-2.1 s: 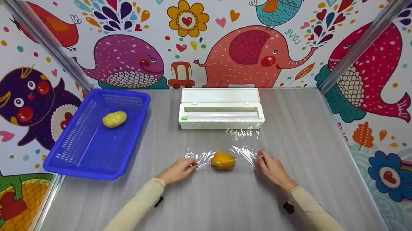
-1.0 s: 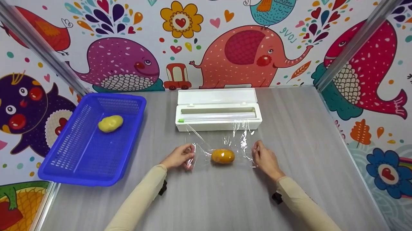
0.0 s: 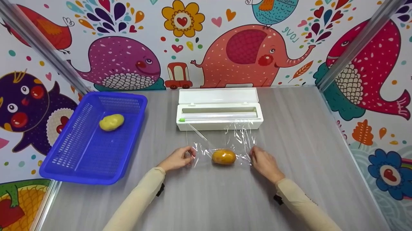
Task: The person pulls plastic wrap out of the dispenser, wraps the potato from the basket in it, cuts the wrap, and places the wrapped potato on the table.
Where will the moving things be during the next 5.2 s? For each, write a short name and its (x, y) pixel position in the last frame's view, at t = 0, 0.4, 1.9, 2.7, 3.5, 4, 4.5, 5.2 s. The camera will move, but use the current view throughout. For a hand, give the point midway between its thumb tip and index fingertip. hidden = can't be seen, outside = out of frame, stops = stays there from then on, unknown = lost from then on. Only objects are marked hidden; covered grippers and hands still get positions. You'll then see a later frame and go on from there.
left hand: (194, 161) (192, 162) (192, 161) (193, 167) (217, 170) (218, 162) (219, 156) (220, 154)
right hand: (252, 158) (251, 159) (253, 160) (223, 166) (222, 158) (225, 161) (226, 156) (226, 153)

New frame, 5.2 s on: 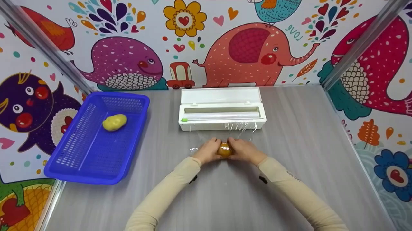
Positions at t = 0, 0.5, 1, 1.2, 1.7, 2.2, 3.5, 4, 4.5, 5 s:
orange-brown potato: (225, 150) (224, 147) (223, 145) (223, 145) (222, 143) (222, 142) (221, 137) stops
clear plastic wrap sheet: (224, 143) (224, 140) (223, 140) (223, 139) (221, 138) (221, 138) (223, 136) (217, 137) stops
left hand: (222, 154) (220, 151) (219, 148) (219, 146) (219, 144) (216, 143) (215, 138) (187, 134) (186, 123) (186, 123)
right hand: (228, 153) (228, 152) (228, 148) (228, 145) (226, 145) (224, 146) (251, 138) (253, 140) (247, 130) (229, 127)

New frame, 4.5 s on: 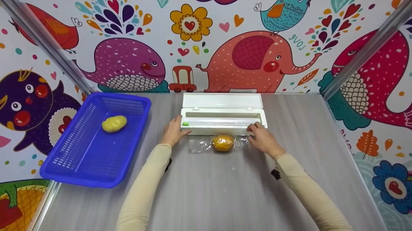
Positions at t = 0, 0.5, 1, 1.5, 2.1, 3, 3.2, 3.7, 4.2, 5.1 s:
right hand: (248, 137) (230, 132) (200, 129) (187, 129) (195, 126) unknown

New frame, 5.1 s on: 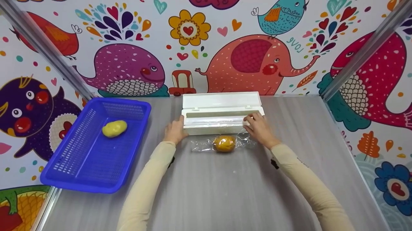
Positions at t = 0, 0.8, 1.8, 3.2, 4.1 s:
left hand: (186, 129) (194, 129) (214, 131) (221, 139) (219, 139)
right hand: (244, 126) (244, 126) (244, 133) (234, 135) (230, 144)

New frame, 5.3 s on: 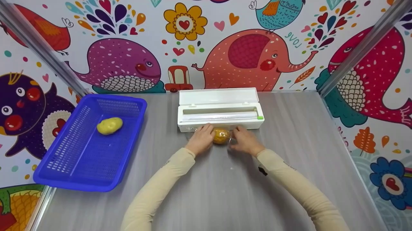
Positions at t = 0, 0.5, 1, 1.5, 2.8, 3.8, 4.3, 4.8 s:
orange-brown potato: (221, 136) (221, 139) (221, 146) (223, 147) stops
clear plastic wrap sheet: (221, 136) (222, 139) (223, 148) (223, 147) (225, 154) (225, 152) stops
left hand: (213, 140) (216, 139) (218, 140) (224, 144) (225, 147) (223, 147) (224, 147) (227, 151)
right hand: (232, 144) (237, 145) (237, 166) (231, 162) (229, 164) (236, 156) (231, 152) (229, 151)

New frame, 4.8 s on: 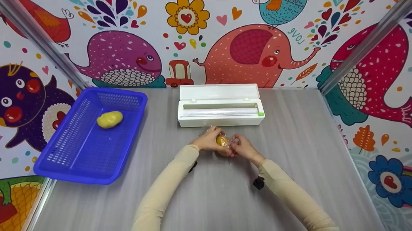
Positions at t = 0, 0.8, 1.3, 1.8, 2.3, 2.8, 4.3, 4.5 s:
orange-brown potato: (223, 145) (222, 146) (222, 146) (221, 146) (220, 153) (221, 156) (220, 141) (221, 142)
clear plastic wrap sheet: (224, 146) (224, 146) (223, 145) (221, 146) (215, 157) (222, 162) (220, 143) (222, 146)
left hand: (227, 146) (223, 145) (220, 149) (221, 145) (212, 150) (222, 148) (220, 139) (220, 140)
right hand: (229, 146) (232, 145) (227, 145) (225, 145) (222, 149) (225, 150) (225, 157) (224, 157)

